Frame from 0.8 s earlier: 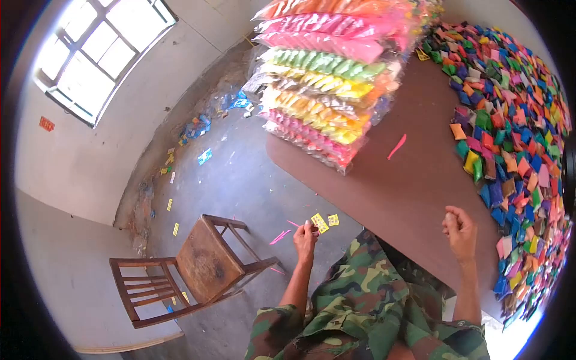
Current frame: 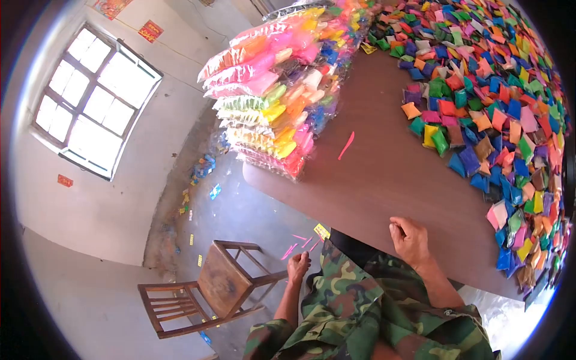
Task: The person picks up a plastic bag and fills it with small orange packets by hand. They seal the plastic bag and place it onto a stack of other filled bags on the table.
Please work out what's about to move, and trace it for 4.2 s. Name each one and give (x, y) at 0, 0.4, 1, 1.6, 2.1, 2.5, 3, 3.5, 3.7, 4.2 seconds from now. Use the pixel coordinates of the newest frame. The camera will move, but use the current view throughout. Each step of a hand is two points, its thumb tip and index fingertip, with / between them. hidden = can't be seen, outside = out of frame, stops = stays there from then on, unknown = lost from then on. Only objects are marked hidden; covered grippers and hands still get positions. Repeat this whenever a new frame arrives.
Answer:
left hand: (306, 251)/(309, 257) (298, 247)/(300, 252) (293, 225)/(299, 232) (282, 223)/(289, 230) (261, 213)/(259, 220) (255, 241)/(253, 245) (229, 221)/(226, 225) (244, 227)/(244, 226) (284, 225)/(291, 218) (326, 220)/(339, 208)
right hand: (392, 225)/(394, 220) (394, 226)/(395, 221) (400, 225)/(399, 219) (399, 232)/(400, 223) (395, 233)/(400, 219) (400, 226)/(411, 212) (404, 226)/(417, 211) (404, 224)/(416, 210) (407, 222)/(417, 211) (411, 219)/(419, 211)

